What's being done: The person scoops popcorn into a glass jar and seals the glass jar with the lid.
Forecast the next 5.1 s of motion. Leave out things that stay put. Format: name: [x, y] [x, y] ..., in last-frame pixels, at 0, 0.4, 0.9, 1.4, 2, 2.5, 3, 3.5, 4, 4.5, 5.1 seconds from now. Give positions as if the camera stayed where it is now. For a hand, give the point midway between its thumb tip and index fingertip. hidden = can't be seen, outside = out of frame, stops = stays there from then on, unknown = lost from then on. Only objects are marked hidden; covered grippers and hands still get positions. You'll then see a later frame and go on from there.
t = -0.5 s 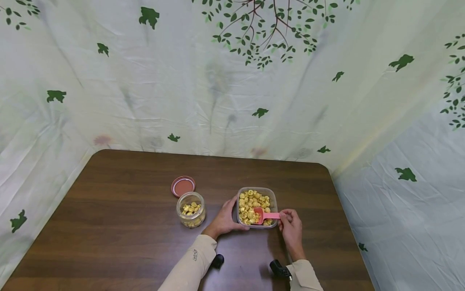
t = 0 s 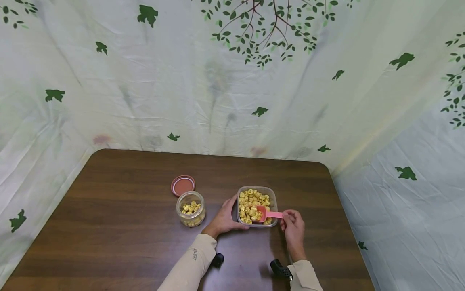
pink plastic scoop: [265, 213] [268, 213] [270, 212] [271, 211] [271, 208] [269, 204] [267, 199] [264, 195] [256, 190] [244, 190] [232, 190]
right hand: [278, 212] [281, 213] [283, 213] [284, 212] [284, 209] [282, 204] [280, 199] [278, 194] [270, 189] [259, 187] [247, 186]

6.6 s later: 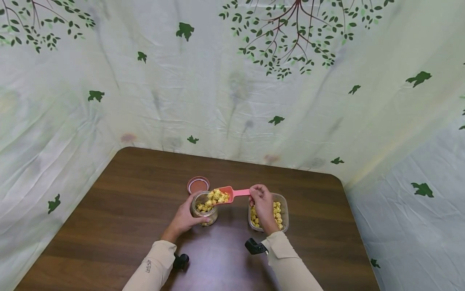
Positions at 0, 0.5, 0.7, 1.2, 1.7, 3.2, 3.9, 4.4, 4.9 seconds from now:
pink plastic scoop: [231, 193] [230, 193] [229, 193] [228, 192] [226, 193] [227, 193] [235, 191] [245, 189] [255, 189]
right hand: [244, 189] [243, 187] [242, 186] [240, 186] [236, 185] [238, 188] [247, 187] [258, 187] [268, 187]

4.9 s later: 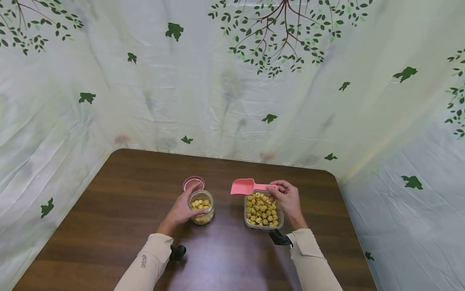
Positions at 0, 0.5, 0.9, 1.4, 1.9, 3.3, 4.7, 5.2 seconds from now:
pink plastic scoop: [249, 187] [259, 186] [266, 187] [273, 189] [278, 194] [282, 206] [275, 209] [273, 209]
left hand: [198, 197] [208, 189] [219, 188] [234, 192] [239, 197] [244, 212] stops
right hand: [262, 185] [272, 186] [279, 188] [285, 191] [290, 196] [290, 205] [282, 208] [280, 209]

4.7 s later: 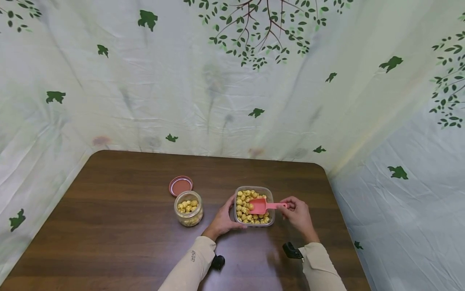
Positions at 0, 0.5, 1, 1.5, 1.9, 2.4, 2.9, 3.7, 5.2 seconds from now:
pink plastic scoop: [264, 206] [262, 206] [259, 206] [259, 206] [258, 206] [259, 206] [261, 207] [263, 205] [266, 193]
right hand: [272, 205] [270, 205] [266, 206] [265, 205] [266, 205] [266, 205] [268, 206] [273, 206] [276, 195]

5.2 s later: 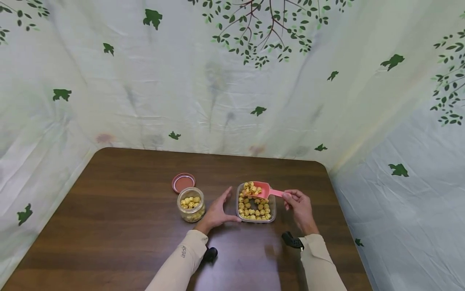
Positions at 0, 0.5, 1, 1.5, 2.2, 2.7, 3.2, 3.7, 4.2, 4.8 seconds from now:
pink plastic scoop: [267, 191] [265, 185] [259, 179] [250, 178] [237, 179] [229, 182] [221, 186] [217, 189] [214, 189] [210, 190]
left hand: [230, 202] [229, 192] [223, 180] [200, 176] [183, 187] [182, 193] [183, 200] stops
right hand: [277, 192] [275, 186] [270, 180] [260, 178] [248, 178] [240, 180] [232, 183] [228, 185] [224, 185] [219, 185]

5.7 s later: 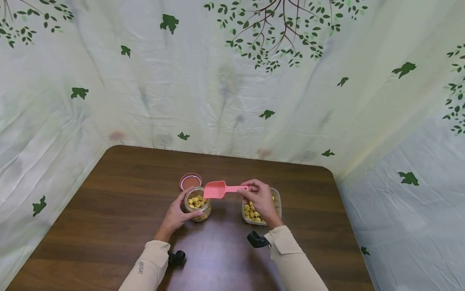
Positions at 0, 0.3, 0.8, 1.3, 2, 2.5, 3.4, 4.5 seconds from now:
pink plastic scoop: [222, 189] [223, 189] [235, 185] [249, 182] [262, 183] [272, 186] [283, 192] [282, 196]
left hand: [192, 199] [191, 199] [189, 191] [198, 183] [215, 180] [227, 184] [239, 193] [242, 208]
right hand: [233, 188] [235, 188] [248, 184] [262, 183] [275, 184] [285, 187] [295, 193] [290, 194]

